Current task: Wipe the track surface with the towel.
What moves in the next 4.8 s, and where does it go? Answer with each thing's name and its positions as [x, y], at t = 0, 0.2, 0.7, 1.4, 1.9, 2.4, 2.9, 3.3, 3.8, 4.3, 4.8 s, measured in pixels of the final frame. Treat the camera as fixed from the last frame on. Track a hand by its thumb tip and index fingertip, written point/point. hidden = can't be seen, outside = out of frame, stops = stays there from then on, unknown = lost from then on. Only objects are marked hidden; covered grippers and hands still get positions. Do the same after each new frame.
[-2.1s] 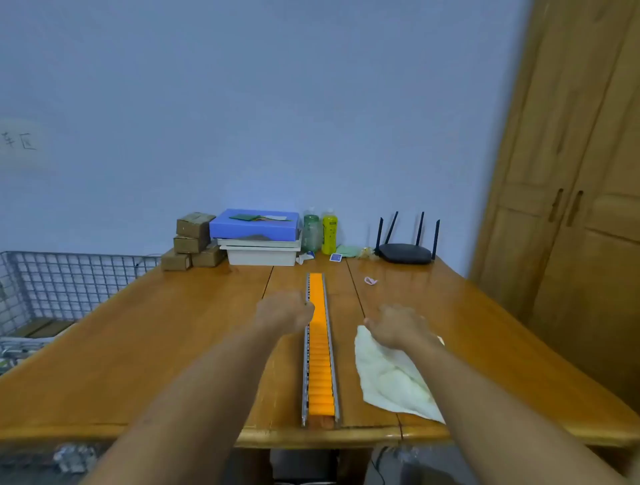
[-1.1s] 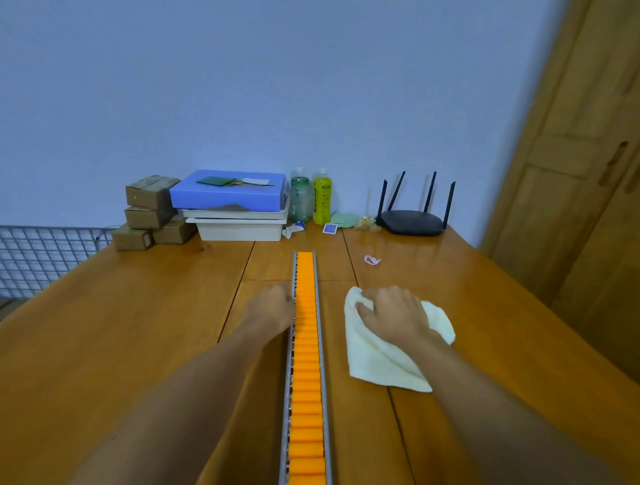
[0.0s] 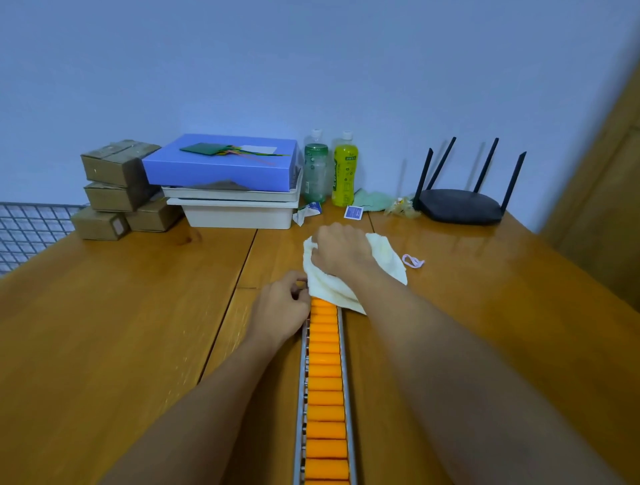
white towel: [353, 270] [361, 273] [381, 268] [380, 290] [393, 296] [373, 315] [415, 338] [379, 353] [403, 374] [433, 408] [416, 467]
left hand: [306, 287]/[312, 277] [306, 286]/[311, 275] [307, 286]/[308, 274] [305, 287]/[306, 277] [309, 286]/[307, 276] [302, 290]/[306, 277] [309, 288]/[307, 281] [301, 324]/[311, 316] [301, 339]/[302, 326] [300, 378]/[303, 364] [299, 418]/[307, 419]
right hand: [317, 246]/[319, 235] [326, 246]/[328, 236] [343, 231]/[344, 221] [329, 269]/[334, 261] [349, 252]/[357, 252] [314, 285]/[322, 275] [367, 300]/[368, 301] [311, 312]/[319, 303] [334, 329]/[344, 317] [345, 342]/[356, 330] [332, 395]/[342, 378]

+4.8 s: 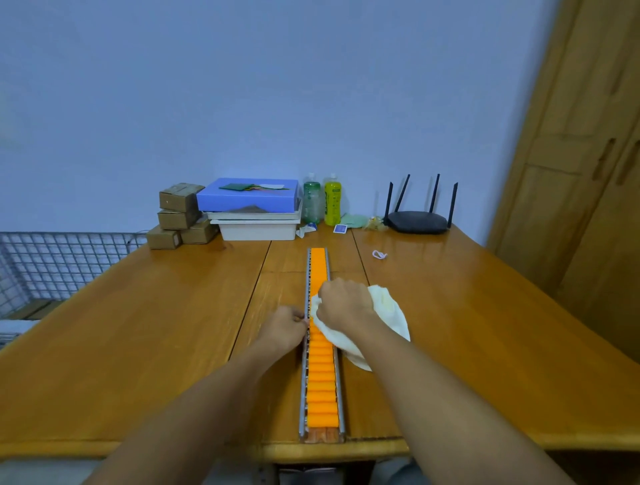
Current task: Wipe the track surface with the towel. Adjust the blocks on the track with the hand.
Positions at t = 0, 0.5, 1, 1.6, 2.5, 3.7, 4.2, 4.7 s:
white towel: [363, 324] [394, 333] [362, 355] [400, 374] [428, 424] [397, 352] [389, 356] [389, 356]
left hand: [305, 319]/[310, 323] [306, 328]/[309, 333] [298, 362]/[300, 378] [304, 386]/[303, 393] [305, 410]/[308, 416] [289, 367]/[294, 376] [294, 325]/[300, 334] [307, 288]/[303, 281]
right hand: [322, 301]/[328, 296] [350, 309]/[354, 308] [313, 333]/[318, 323] [347, 346]/[350, 337] [362, 405]/[367, 408] [363, 351]/[377, 323] [364, 297]/[371, 301] [325, 270]/[332, 256]

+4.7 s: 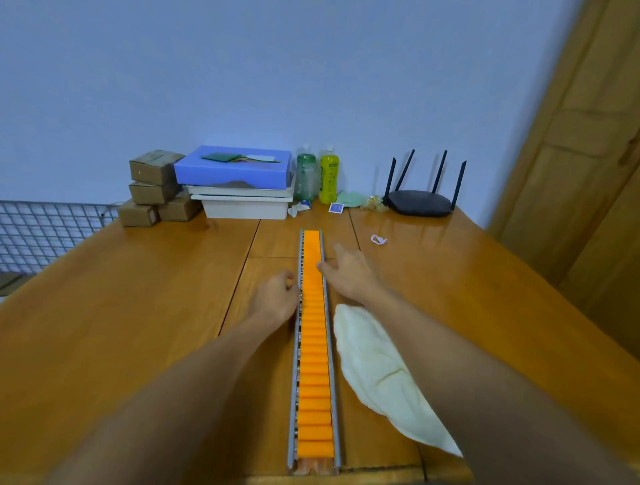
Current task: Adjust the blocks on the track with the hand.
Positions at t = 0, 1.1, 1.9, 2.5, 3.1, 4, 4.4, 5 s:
left hand: [299, 280]/[295, 271] [301, 248]/[300, 238] [298, 262]/[299, 257] [298, 288]/[298, 280] [297, 314]/[296, 302] [295, 369]/[293, 356] [295, 405]/[298, 399] [302, 481]/[293, 453]
right hand: [320, 260]/[329, 243] [305, 230]/[311, 229] [308, 246]/[321, 256] [306, 265]/[325, 276] [306, 289]/[328, 296] [313, 347]/[334, 347] [324, 387]/[339, 377] [332, 474]/[339, 445]

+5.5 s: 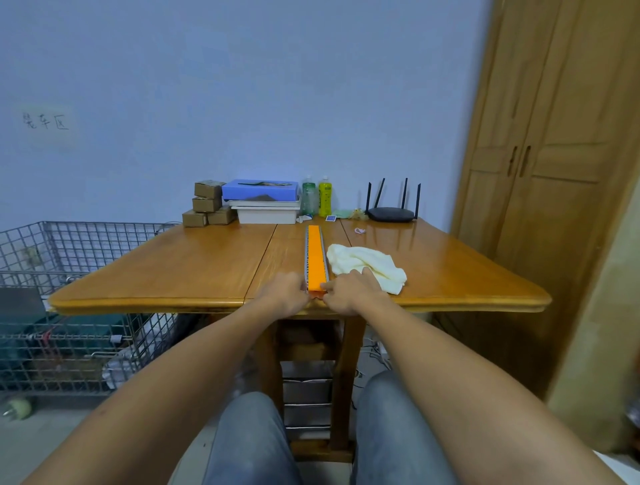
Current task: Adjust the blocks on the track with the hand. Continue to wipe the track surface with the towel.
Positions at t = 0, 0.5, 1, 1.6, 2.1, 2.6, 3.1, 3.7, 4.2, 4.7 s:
white towel: [367, 267] [367, 267] [372, 274] [361, 259] [337, 222] [329, 243] [349, 244] [334, 250] [354, 249] [330, 260]
left hand: [313, 292]/[306, 289] [300, 278]/[299, 278] [296, 255]/[298, 257] [306, 233]/[307, 234] stops
right hand: [323, 292]/[322, 285] [338, 268]/[343, 256] [332, 258]/[340, 248] [333, 231]/[337, 229] [319, 193]/[323, 195] [308, 221]/[310, 222] [328, 219]/[331, 222] [312, 226]/[312, 227] [330, 221]/[331, 223] [310, 235]/[309, 233]

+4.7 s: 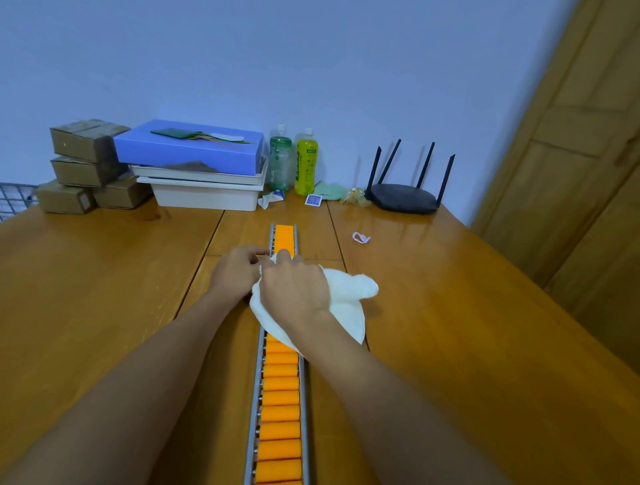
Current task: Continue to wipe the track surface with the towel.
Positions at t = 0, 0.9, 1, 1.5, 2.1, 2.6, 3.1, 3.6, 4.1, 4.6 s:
white towel: [311, 304] [346, 328] [326, 336] [348, 372] [334, 425] [387, 484] outside outside outside [452, 468]
left hand: [268, 259]/[270, 252] [267, 287]/[271, 286] [263, 296]/[268, 305] [265, 336]/[261, 324] [225, 387]/[243, 394] [253, 429]/[257, 415] outside outside outside [239, 458]/[248, 449]
right hand: [275, 273]/[272, 264] [301, 266]/[306, 261] [279, 283]/[282, 276] [296, 324]/[299, 315] [267, 359]/[275, 349] [316, 420]/[318, 406] outside/[272, 449] outside outside [366, 397]/[366, 364]

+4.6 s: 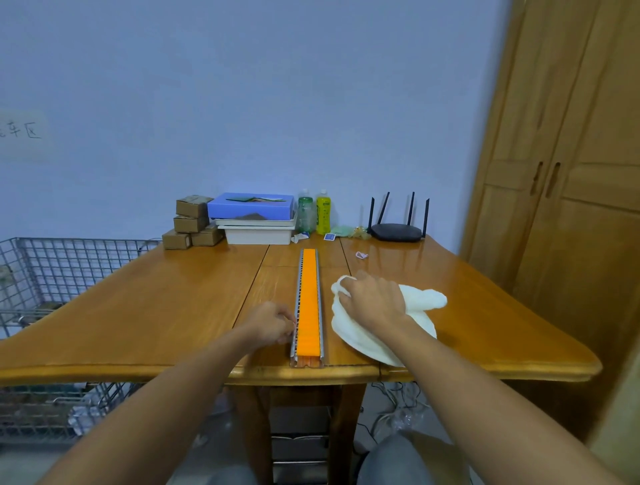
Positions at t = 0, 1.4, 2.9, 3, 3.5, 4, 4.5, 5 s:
white towel: [385, 320] [385, 321] [379, 325] [380, 328] [353, 279] [336, 267] [340, 272] [348, 279]
left hand: [289, 326]/[293, 325] [290, 311]/[294, 314] [294, 264]/[297, 267] [298, 262]/[300, 264] stops
right hand: [342, 285]/[345, 280] [346, 304]/[349, 296] [335, 309]/[342, 303] [342, 310]/[344, 300] [335, 248]/[337, 241] [317, 242]/[317, 242] [319, 250]/[318, 249] [323, 260]/[321, 260]

